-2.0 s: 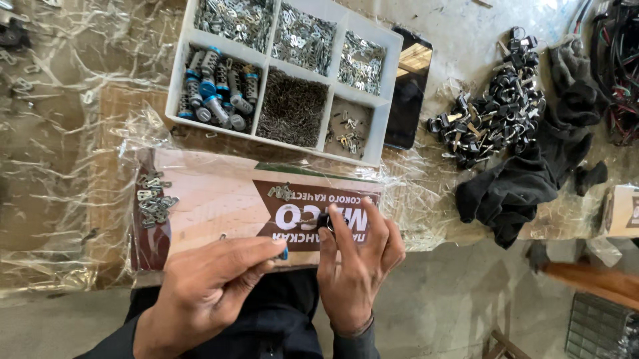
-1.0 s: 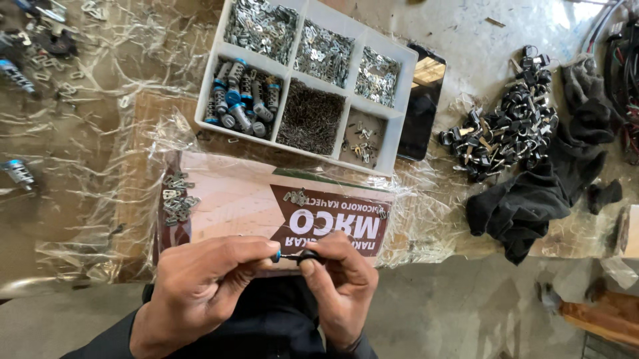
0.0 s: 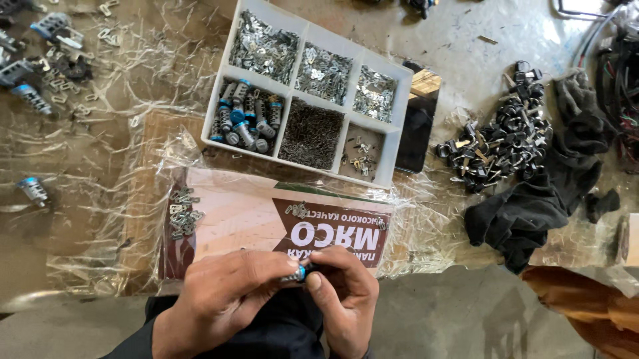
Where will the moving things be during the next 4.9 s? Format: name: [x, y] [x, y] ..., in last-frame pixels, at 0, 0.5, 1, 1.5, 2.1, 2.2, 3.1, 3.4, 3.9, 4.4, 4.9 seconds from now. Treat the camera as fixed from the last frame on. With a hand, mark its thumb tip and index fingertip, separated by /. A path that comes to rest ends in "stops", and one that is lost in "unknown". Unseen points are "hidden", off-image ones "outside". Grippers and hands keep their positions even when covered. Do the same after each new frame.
grey lock cylinder with blue cap: [293, 274] [274, 280] [313, 254] [305, 263] [288, 276] [287, 275] [284, 272] [280, 275] [283, 289] [259, 266] [289, 273]
black-headed keys on a ring: [310, 266] [300, 279] [337, 257] [328, 263] [312, 272] [312, 272] [308, 268] [305, 270] [299, 284] [351, 245] [354, 242]
left hand: [278, 282]/[284, 264] [268, 293]/[263, 265] [215, 265]/[174, 219] [195, 227]/[163, 187] [287, 290]/[288, 265] [287, 290]/[287, 263] [276, 289]/[282, 260] [270, 285]/[277, 260] [275, 297]/[278, 278] [247, 281]/[247, 261] [285, 285]/[288, 262]
right hand: [311, 278]/[313, 257] [310, 269]/[303, 263] [332, 262]/[340, 246] [324, 271]/[333, 255] [309, 283]/[318, 269] [310, 282]/[320, 268] [309, 271]/[306, 256] [303, 275]/[303, 261] [299, 292]/[304, 280] [355, 248]/[358, 240] [359, 242]/[367, 235]

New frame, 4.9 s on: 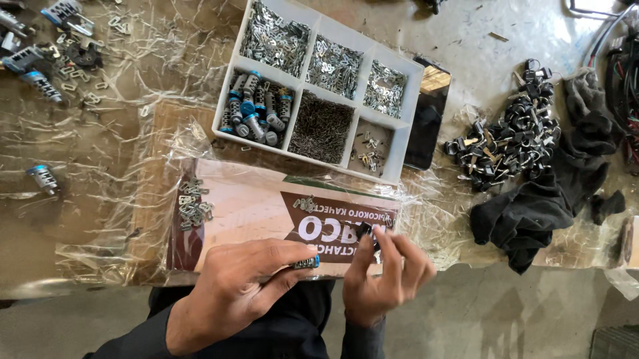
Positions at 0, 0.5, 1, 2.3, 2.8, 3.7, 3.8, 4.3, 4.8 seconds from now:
grey lock cylinder with blue cap: [305, 263] [301, 265] [292, 255] [260, 232] [266, 242] [280, 244] [278, 245] [281, 254] [291, 259]
left hand: [300, 275]/[304, 252] [289, 280]/[303, 243] [289, 269]/[294, 232] [256, 244]/[254, 201] [262, 253]/[261, 213] [275, 257]/[279, 219] [274, 258]/[278, 220] [268, 262]/[275, 232] [273, 276]/[287, 250]
right hand: [372, 235]/[381, 228] [302, 283]/[308, 263] [309, 270]/[322, 258] [278, 258]/[295, 227] [288, 287]/[290, 284] [322, 258]/[323, 249] [321, 263]/[325, 257] [293, 275]/[313, 270] [292, 276]/[318, 266]

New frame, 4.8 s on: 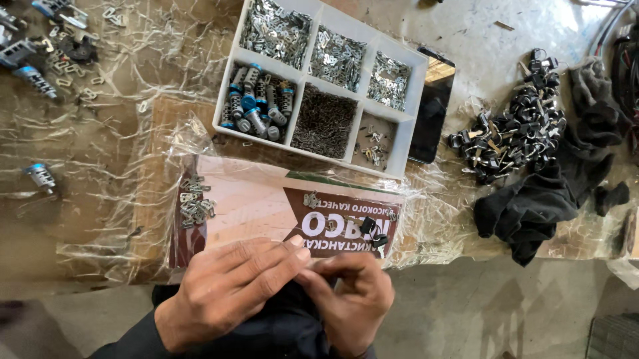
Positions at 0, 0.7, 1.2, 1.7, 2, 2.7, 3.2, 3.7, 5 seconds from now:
grey lock cylinder with blue cap: [302, 258] [314, 264] [306, 269] [306, 276] [300, 280] [292, 275] [293, 286] [282, 261] [300, 272]
black-headed keys on a ring: [373, 233] [372, 264] [341, 274] [330, 273] [327, 277] [323, 285] [323, 283] [350, 275] [330, 273]
left hand: [284, 276]/[299, 250] [312, 274]/[316, 255] [298, 277]/[308, 264] [296, 284]/[305, 263] [290, 284]/[300, 268] [282, 282]/[293, 272] [286, 289]/[287, 274] [270, 270]/[277, 259] [298, 284]/[299, 254]
right hand: [301, 274]/[327, 263] [375, 268]/[384, 256] [337, 281]/[349, 265] [326, 279]/[335, 263] [323, 286]/[333, 273] [314, 288]/[331, 277] [321, 294]/[331, 280] [351, 283]/[362, 266] [325, 280]/[336, 264]

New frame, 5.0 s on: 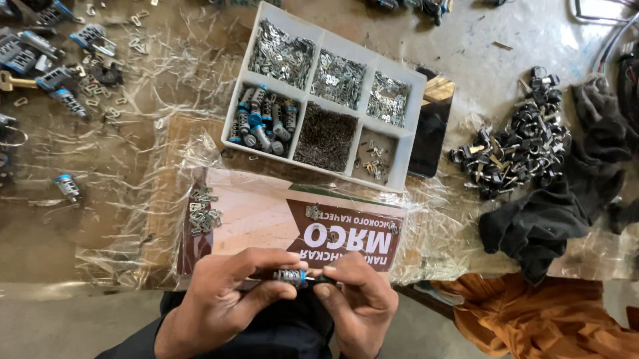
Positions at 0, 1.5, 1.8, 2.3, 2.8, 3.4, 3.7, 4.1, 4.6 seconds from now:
grey lock cylinder with blue cap: [290, 277] [291, 258] [296, 272] [302, 278] [297, 276] [275, 284] [328, 283] hidden hidden
black-headed keys on a ring: [321, 280] [349, 279] [341, 282] [329, 281] [320, 275] [297, 292] [356, 271] hidden hidden
left hand: [288, 290]/[289, 260] [272, 270]/[286, 256] [283, 274]/[290, 261] [295, 278]/[298, 270] [295, 290]/[297, 262] [264, 289]/[265, 273] [203, 286]/[220, 256] [239, 231]/[249, 222] unknown
right hand: [316, 287]/[327, 272] [351, 285]/[363, 270] [341, 287]/[354, 273] [325, 286]/[334, 272] [318, 282]/[324, 264] [305, 295]/[308, 280] [362, 275]/[359, 262] [541, 103]/[555, 77] [612, 25]/[608, 22]

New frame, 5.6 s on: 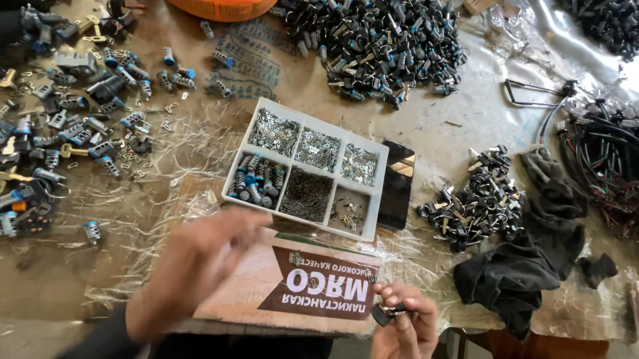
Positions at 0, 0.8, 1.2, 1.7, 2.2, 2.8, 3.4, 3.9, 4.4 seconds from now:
black-headed keys on a ring: [387, 312] [348, 303] [436, 298] [424, 266] [420, 259] stops
grey lock cylinder with blue cap: hidden hidden [302, 264] [317, 303] [316, 299] [278, 293] [259, 306] [257, 297] [265, 281]
pinch of small metal wafers: hidden hidden hidden hidden hidden hidden hidden [358, 161] [360, 269]
left hand: [257, 239]/[264, 223] [261, 192]/[272, 183] [300, 256]/[298, 248] [310, 308]/[313, 286] [308, 301]/[311, 285] [270, 292]/[275, 277] [252, 302]/[257, 291] [249, 293]/[256, 281] [257, 279]/[262, 266]
right hand: [394, 311]/[404, 301] [353, 298]/[365, 295] [434, 281]/[445, 289] [432, 260]/[446, 256] [382, 270]/[394, 263] [339, 167]/[347, 142] [336, 164]/[337, 153] [353, 166]/[355, 159] [360, 266]/[362, 251]

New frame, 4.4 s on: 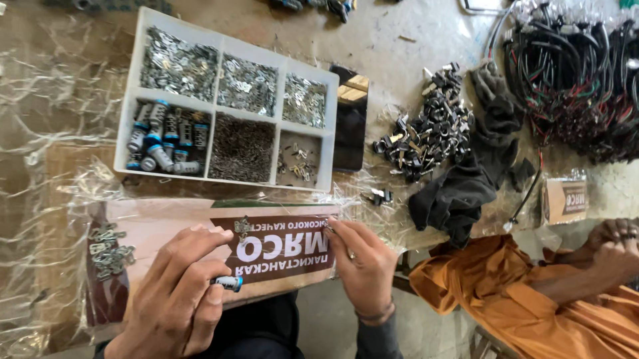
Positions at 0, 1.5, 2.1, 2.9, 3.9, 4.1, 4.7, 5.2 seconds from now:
grey lock cylinder with blue cap: [228, 283] [231, 278] [236, 280] [203, 317] [169, 329] [162, 331] [155, 324] [170, 321]
pinch of small metal wafers: hidden hidden hidden hidden hidden [219, 82] [205, 245] [221, 254]
left hand: [216, 283]/[220, 267] [219, 276]/[224, 264] [226, 282]/[229, 266] [185, 311]/[197, 297] [142, 321]/[168, 308] [133, 327]/[163, 313] [132, 317]/[156, 305] [147, 315]/[171, 304]
right hand: [333, 233]/[334, 218] [358, 242]/[371, 224] [330, 252]/[347, 230] [279, 189]/[284, 163] [225, 90]/[220, 62] [223, 97]/[219, 63] [221, 250]/[211, 237] [245, 258]/[237, 243]

